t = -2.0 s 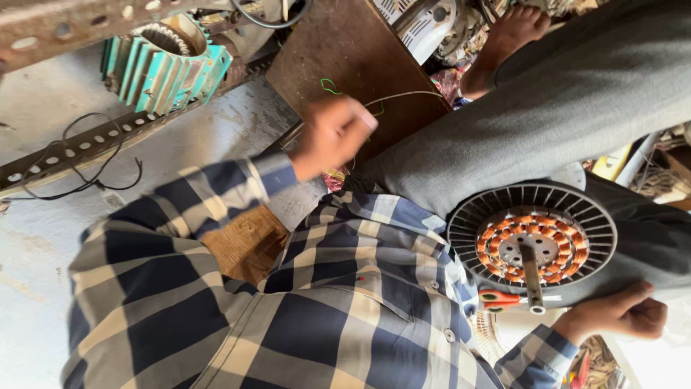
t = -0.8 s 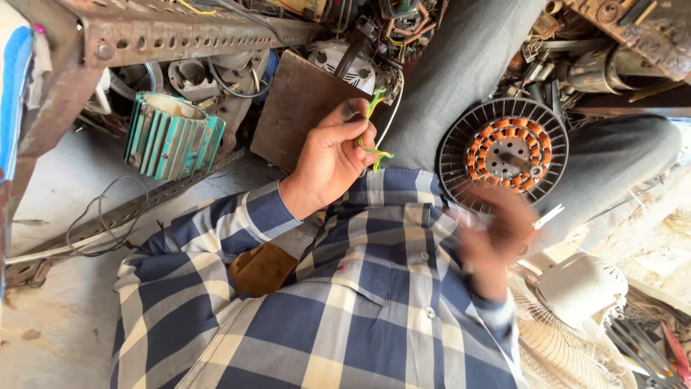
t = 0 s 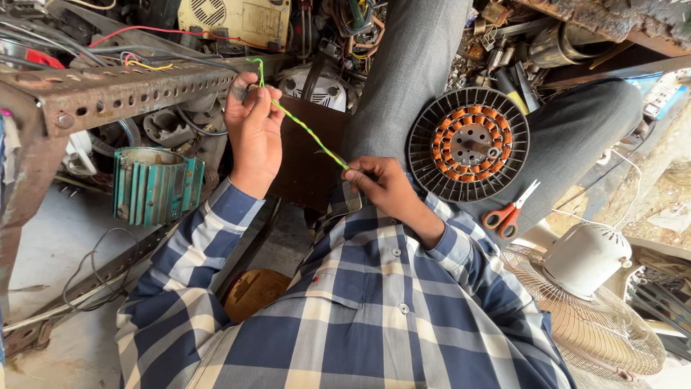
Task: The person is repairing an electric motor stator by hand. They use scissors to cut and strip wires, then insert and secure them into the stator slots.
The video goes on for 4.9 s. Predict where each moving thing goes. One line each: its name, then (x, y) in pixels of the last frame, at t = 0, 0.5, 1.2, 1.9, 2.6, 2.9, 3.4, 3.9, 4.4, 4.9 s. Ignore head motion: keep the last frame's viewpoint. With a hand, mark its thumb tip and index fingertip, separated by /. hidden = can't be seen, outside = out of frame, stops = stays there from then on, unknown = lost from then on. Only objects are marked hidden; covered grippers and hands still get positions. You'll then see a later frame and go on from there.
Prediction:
green and yellow twisted wire: (297, 121) (331, 134) (329, 119) (295, 144) (390, 149) (408, 157) (358, 140) (368, 128) (409, 114) (385, 121)
left hand: (264, 92)/(254, 79) (324, 161)/(312, 128) (322, 138)/(334, 122) (294, 105)/(290, 75) (374, 148)/(398, 118) (398, 163)/(421, 114) (417, 157)/(433, 135) (423, 157)/(429, 148) (411, 140)/(413, 126) (404, 123)/(401, 123)
right hand: (348, 173)/(345, 178) (357, 157)/(347, 163) (363, 151)/(351, 156) (338, 172)/(330, 173) (370, 203)/(387, 161) (401, 178)/(410, 168) (422, 160)/(428, 156) (421, 159)/(418, 156) (597, 78)/(584, 82) (571, 148)/(574, 147)

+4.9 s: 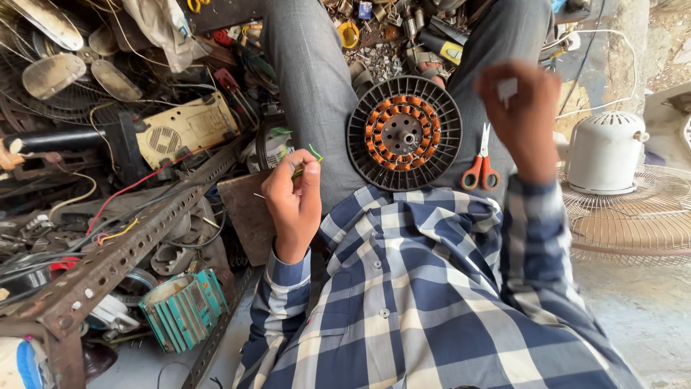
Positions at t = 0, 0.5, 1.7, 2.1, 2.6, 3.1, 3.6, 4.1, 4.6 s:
green and yellow twisted wire: (298, 169) (299, 163) (311, 173) (308, 175) (334, 178) (341, 177) (376, 185) (380, 192) (380, 189)
orange-handled scissors: (483, 160) (486, 162) (398, 199) (394, 207) (397, 206) (394, 208) (401, 203) (405, 196) (537, 125)
left hand: (312, 162)/(314, 161) (320, 163)/(327, 166) (374, 183)/(369, 179) (370, 186)/(365, 182) (376, 196)/(377, 195) (375, 196)/(378, 198) (373, 201)/(381, 207) (379, 209)/(384, 217) (371, 198)/(376, 200)
right hand: (484, 82)/(485, 80) (482, 183)/(492, 151) (413, 221)/(400, 194) (402, 231)/(393, 206) (409, 224)/(396, 191) (404, 232)/(396, 201) (406, 210)/(393, 180) (408, 197)/(399, 175) (489, 146)/(503, 123)

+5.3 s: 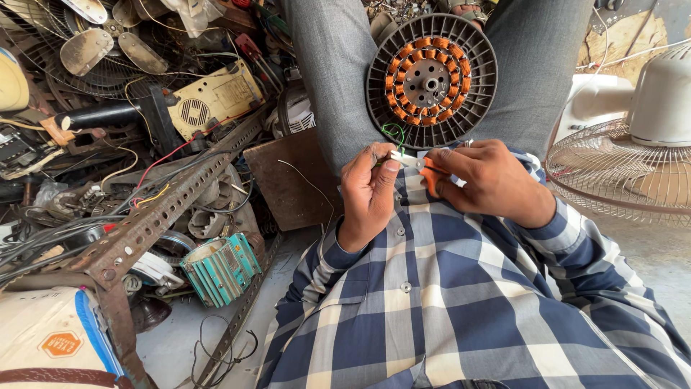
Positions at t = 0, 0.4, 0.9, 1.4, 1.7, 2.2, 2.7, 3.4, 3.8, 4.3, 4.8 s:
green and yellow twisted wire: (399, 149) (398, 147) (394, 146) (400, 144) (403, 144) (330, 150) (295, 148) (314, 172) (354, 164) (376, 149) (374, 147)
orange-handled scissors: (425, 165) (421, 172) (422, 167) (422, 172) (471, 102) (484, 92) (484, 95) (493, 107) (475, 97) stops
left hand: (393, 158)/(397, 153) (394, 162)/(401, 161) (398, 163)/(406, 167) (395, 162)/(407, 165) (395, 163)/(406, 167) (259, 129)/(266, 121) (330, 161)/(331, 151) (379, 209)/(375, 199) (408, 188)/(405, 190) (441, 197)/(437, 183) (440, 199)/(439, 182)
right hand: (437, 182)/(430, 161) (428, 197)/(420, 158) (427, 176)/(418, 138) (425, 197)/(421, 158) (459, 125)/(484, 99) (470, 112)/(494, 105) (478, 110)/(500, 109) (482, 133)/(489, 123) (434, 180)/(440, 171) (451, 185)/(455, 178) (452, 186)/(452, 175)

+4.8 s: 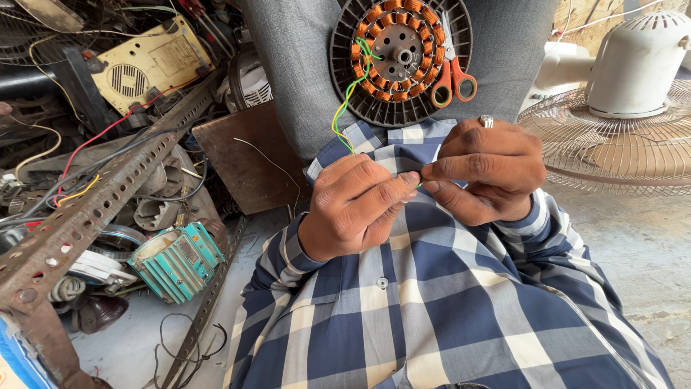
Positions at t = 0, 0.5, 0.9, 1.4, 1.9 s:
green and yellow twisted wire: (339, 134) (330, 133) (326, 133) (280, 122) (277, 106)
orange-handled scissors: (451, 68) (451, 68) (451, 68) (451, 68) (440, 58)
left hand: (415, 193)/(415, 176) (403, 185)/(406, 168) (408, 183)/(403, 165) (321, 151)/(323, 145) (278, 139)/(276, 140)
right hand: (428, 178)/(429, 166) (447, 168)/(450, 155) (414, 168)/(421, 160) outside (434, 91)/(453, 62)

